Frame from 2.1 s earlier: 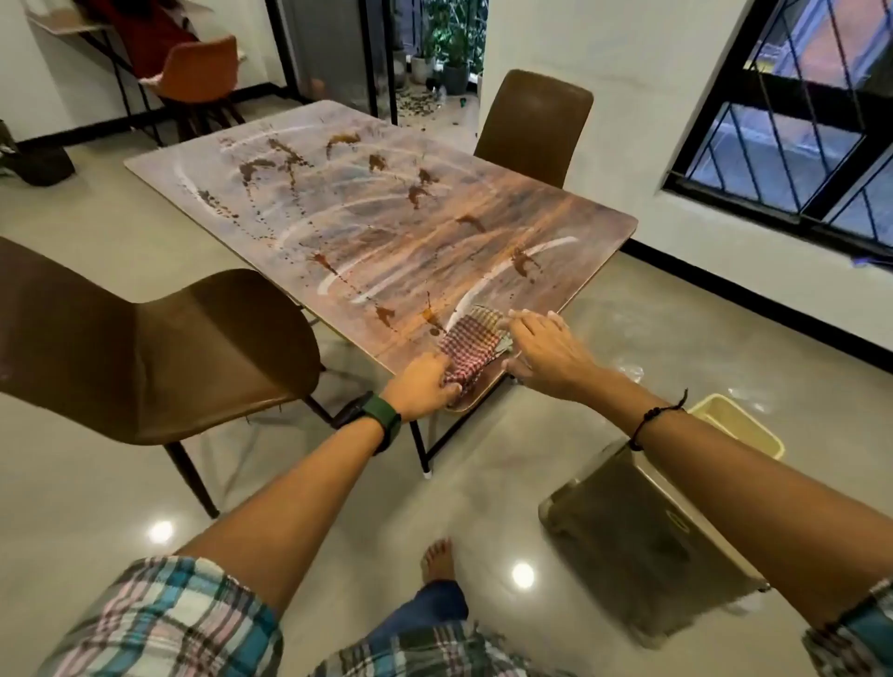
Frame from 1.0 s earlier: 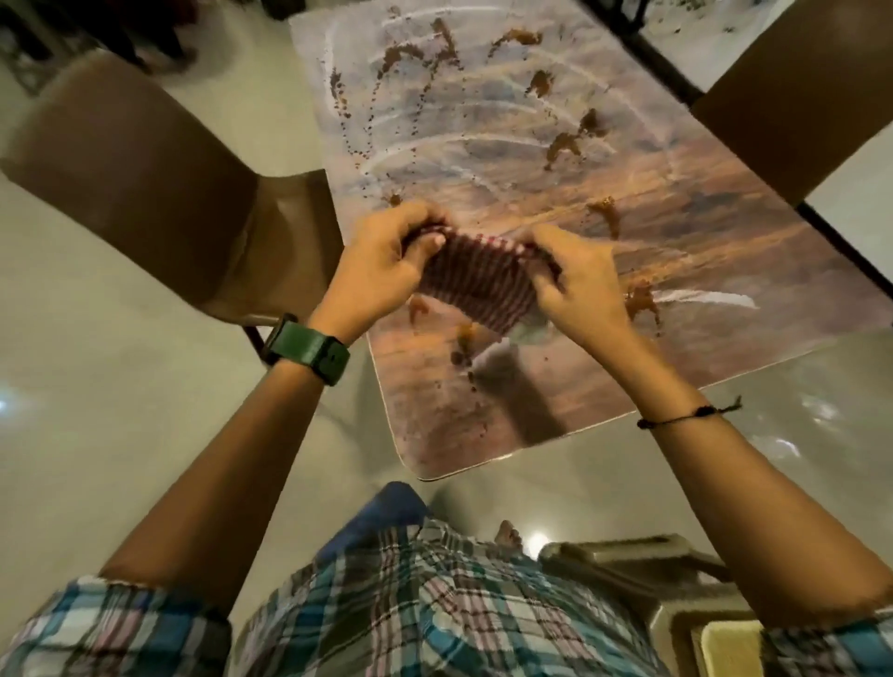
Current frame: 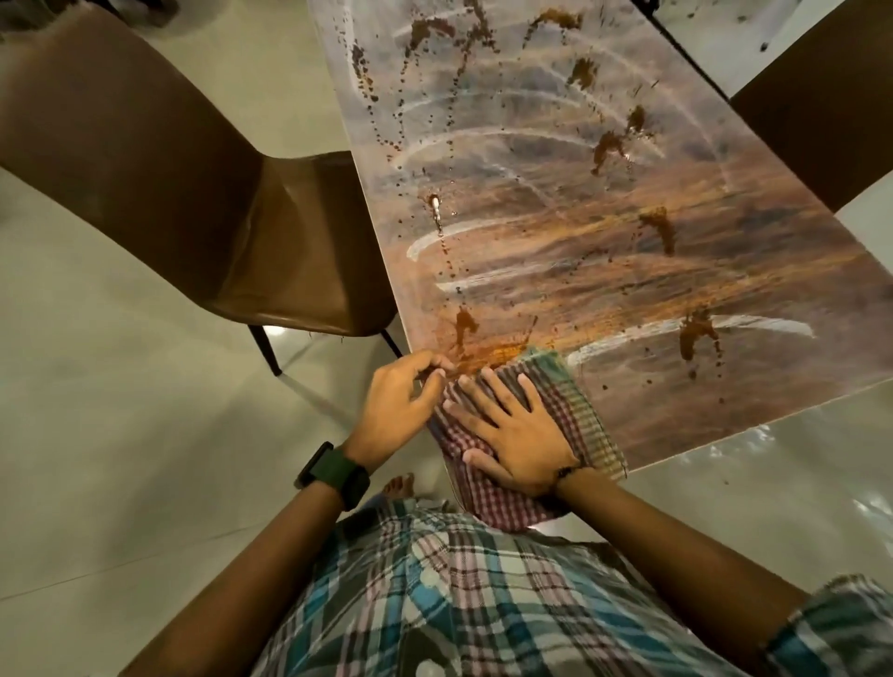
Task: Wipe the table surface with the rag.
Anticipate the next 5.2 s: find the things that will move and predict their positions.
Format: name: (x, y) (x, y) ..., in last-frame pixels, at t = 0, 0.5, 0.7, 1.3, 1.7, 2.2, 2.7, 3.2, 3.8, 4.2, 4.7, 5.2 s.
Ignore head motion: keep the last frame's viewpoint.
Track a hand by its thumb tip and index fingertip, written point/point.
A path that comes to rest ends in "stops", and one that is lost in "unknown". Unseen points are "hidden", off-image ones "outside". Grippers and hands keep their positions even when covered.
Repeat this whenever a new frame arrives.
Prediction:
red and green checkered rag: (527, 437) (523, 440) (507, 394) (517, 418) (468, 323) (503, 388) (493, 379) (576, 363) (586, 434) (526, 446) (622, 408) (595, 418)
left hand: (438, 365)/(450, 363) (435, 388)/(443, 369) (436, 392)/(439, 367) (427, 389)/(435, 357) (429, 396)/(427, 360) (419, 369)/(417, 339) (417, 352)/(415, 322) (446, 365)/(450, 337) (452, 385)/(457, 358) (464, 393)/(469, 365) (501, 388)/(504, 364) (511, 402)/(505, 373)
right hand: (465, 449)/(453, 399) (458, 466)/(443, 415) (446, 405)/(435, 360) (453, 445)/(436, 406) (412, 335)/(401, 301) (444, 396)/(436, 355) (427, 396)/(422, 351) (520, 358)/(527, 317) (529, 460)/(521, 415) (447, 493)/(434, 445) (568, 422)/(555, 377) (533, 426)/(528, 381)

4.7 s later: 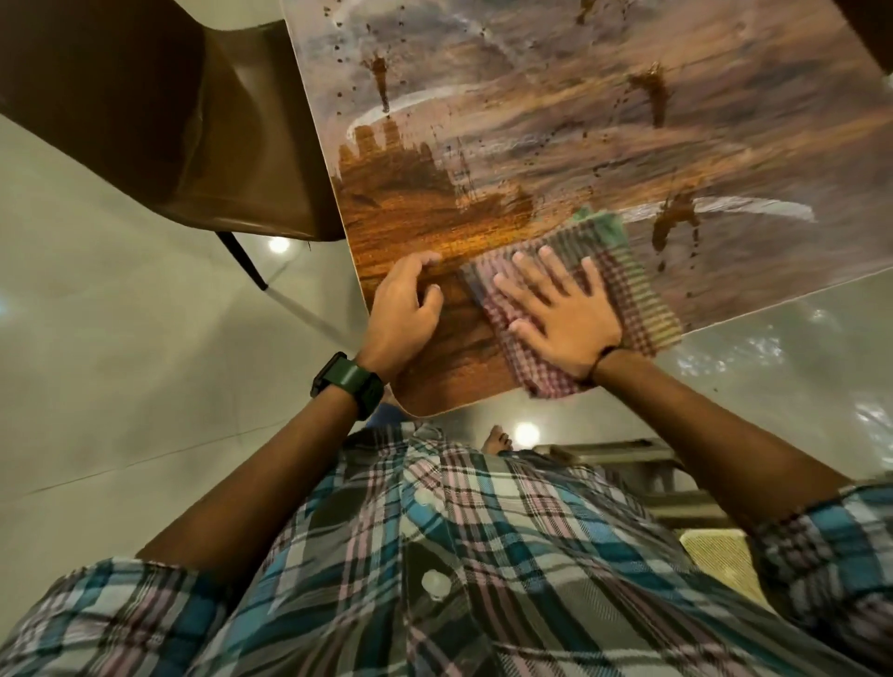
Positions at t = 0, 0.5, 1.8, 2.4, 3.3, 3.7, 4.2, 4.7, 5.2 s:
red and green checkered rag: (572, 303) (544, 315) (524, 257) (511, 196) (648, 206) (607, 263) (686, 248) (749, 241) (705, 247)
left hand: (434, 282)/(439, 255) (452, 299)/(449, 268) (435, 244)/(414, 211) (438, 244)/(414, 213) (471, 228)/(443, 202) (514, 239)/(495, 211) (515, 240)/(491, 222) (516, 238)/(491, 217) (600, 218)/(587, 187)
right hand: (513, 319)/(504, 272) (476, 324)/(474, 277) (458, 280)/(450, 237) (457, 217)/(445, 178) (586, 217)/(587, 173) (531, 277)/(537, 230) (605, 253)/(620, 203) (682, 254)/(678, 212) (646, 256)/(643, 211)

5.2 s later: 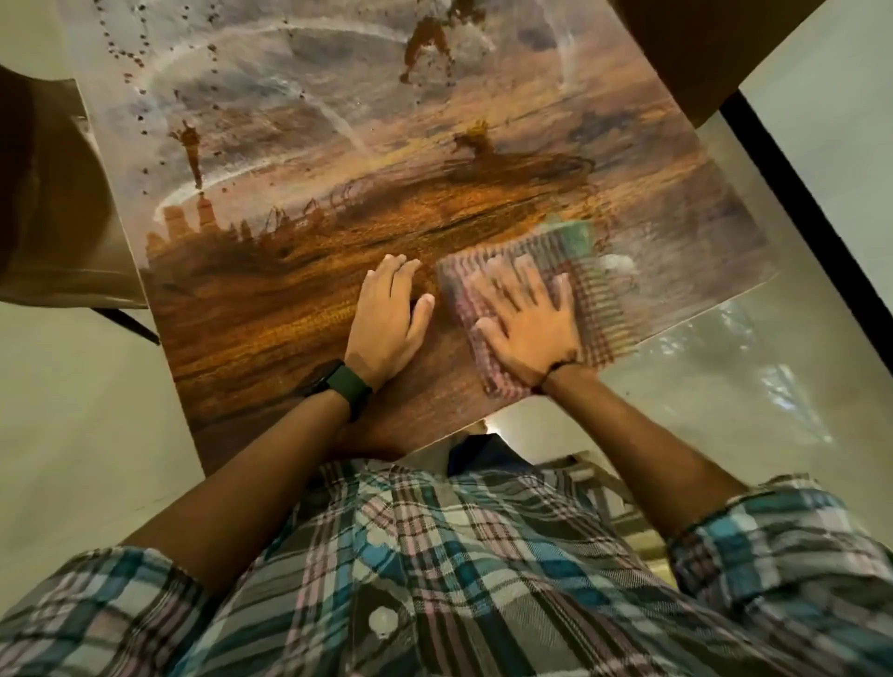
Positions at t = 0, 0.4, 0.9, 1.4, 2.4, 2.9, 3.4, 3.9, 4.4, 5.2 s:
red and green checkered rag: (536, 307) (550, 306) (551, 191) (594, 264) (448, 287) (317, 377) (232, 261) (259, 325) (472, 283) (632, 189)
left hand: (425, 291)/(413, 258) (457, 265)/(444, 232) (457, 268)/(446, 234) (460, 269)/(444, 239) (306, 269)/(332, 257) (239, 330)/(262, 315) (192, 372)/(201, 351) (162, 385)/(157, 367) (348, 298)/(342, 280) (590, 210)/(580, 197)
right hand: (482, 320)/(477, 273) (483, 315)/(494, 266) (498, 197)/(495, 158) (542, 291)/(525, 253) (421, 299)/(403, 259) (285, 416)/(263, 378) (210, 288)/(170, 259) (237, 376)/(189, 366) (462, 314)/(418, 305) (589, 202)/(581, 161)

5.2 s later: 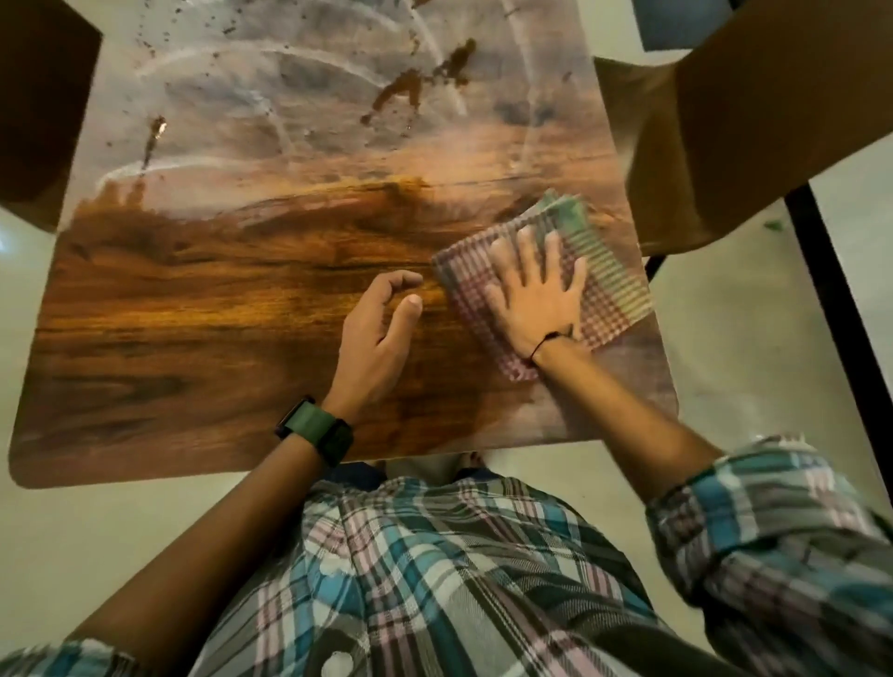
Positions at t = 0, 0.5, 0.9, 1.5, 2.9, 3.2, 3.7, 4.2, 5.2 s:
red and green checkered rag: (544, 286) (624, 364) (462, 382) (607, 374) (566, 187) (496, 242) (547, 144) (447, 217) (550, 141)
left hand: (413, 296)/(424, 279) (477, 299)/(487, 286) (517, 305)/(523, 290) (505, 338)/(511, 321) (493, 198)/(497, 188) (479, 183)/(479, 166) (433, 168)/(426, 151) (408, 173)/(404, 151) (451, 180)/(449, 157)
right hand: (493, 286)/(500, 243) (608, 351)/(626, 305) (460, 425)/(461, 401) (571, 378)/(579, 329) (513, 184)/(522, 154) (449, 252)/(453, 204) (512, 127)/(528, 98) (398, 229)/(389, 186) (506, 120)/(527, 90)

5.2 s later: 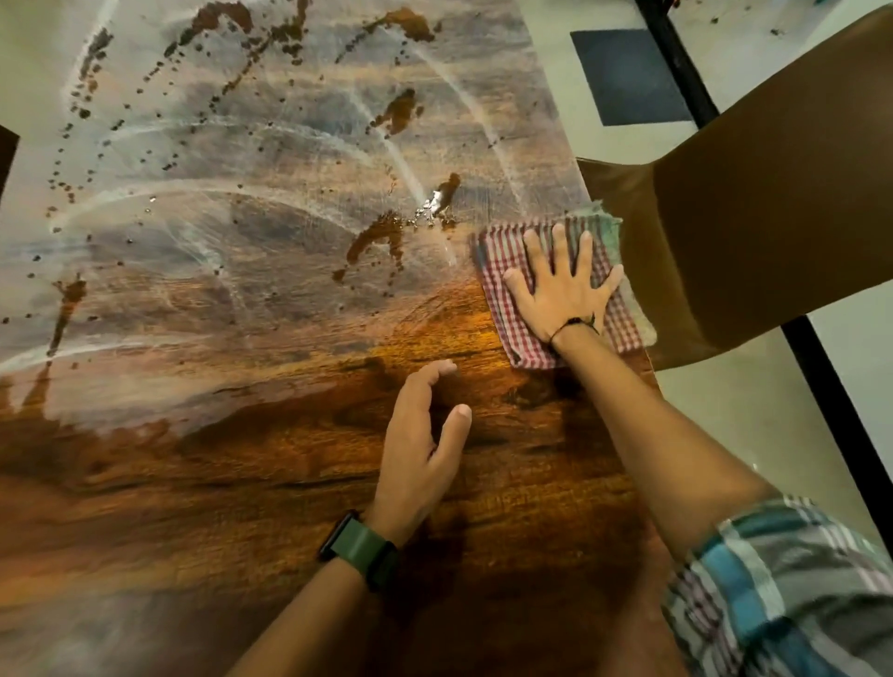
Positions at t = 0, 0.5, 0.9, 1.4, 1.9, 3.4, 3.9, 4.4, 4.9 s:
red and green checkered rag: (561, 290) (530, 316) (389, 402) (328, 361) (428, 282) (296, 340) (66, 399) (113, 357) (24, 363)
left hand: (466, 399)/(459, 359) (438, 365)/(428, 329) (339, 379)/(330, 345) (234, 371)/(229, 343) (170, 379)/(163, 351) outside outside outside outside
right hand: (511, 270)/(530, 233) (468, 310)/(477, 263) (331, 433)/(321, 375) (262, 377)/(270, 315) (360, 276)/(382, 233) (226, 326)/(270, 284) outside (20, 361)/(57, 302) outside

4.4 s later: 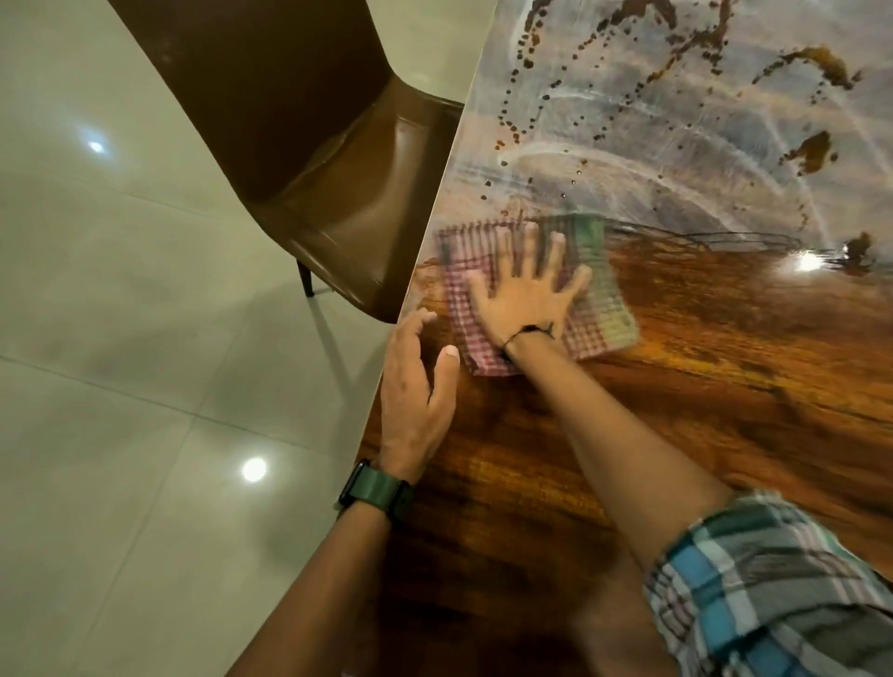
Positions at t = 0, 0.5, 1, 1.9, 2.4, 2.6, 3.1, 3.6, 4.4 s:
red and green checkered rag: (536, 293) (475, 272) (460, 353) (480, 256) (502, 298) (500, 236) (549, 329) (504, 210) (588, 230)
left hand: (452, 341)/(438, 308) (434, 319)/(421, 293) (458, 320)/(442, 288) (456, 327)/(440, 292) (463, 274)/(450, 252) (473, 254)/(460, 237) (490, 243)/(473, 224) (474, 204)/(458, 195) (491, 202)/(471, 192)
right hand: (472, 269)/(504, 228) (417, 279)/(411, 236) (425, 384)/(399, 334) (421, 265)/(415, 222) (454, 303)/(446, 250) (446, 236)/(441, 190) (489, 328)/(493, 274) (451, 200)/(458, 157) (532, 200)/(568, 169)

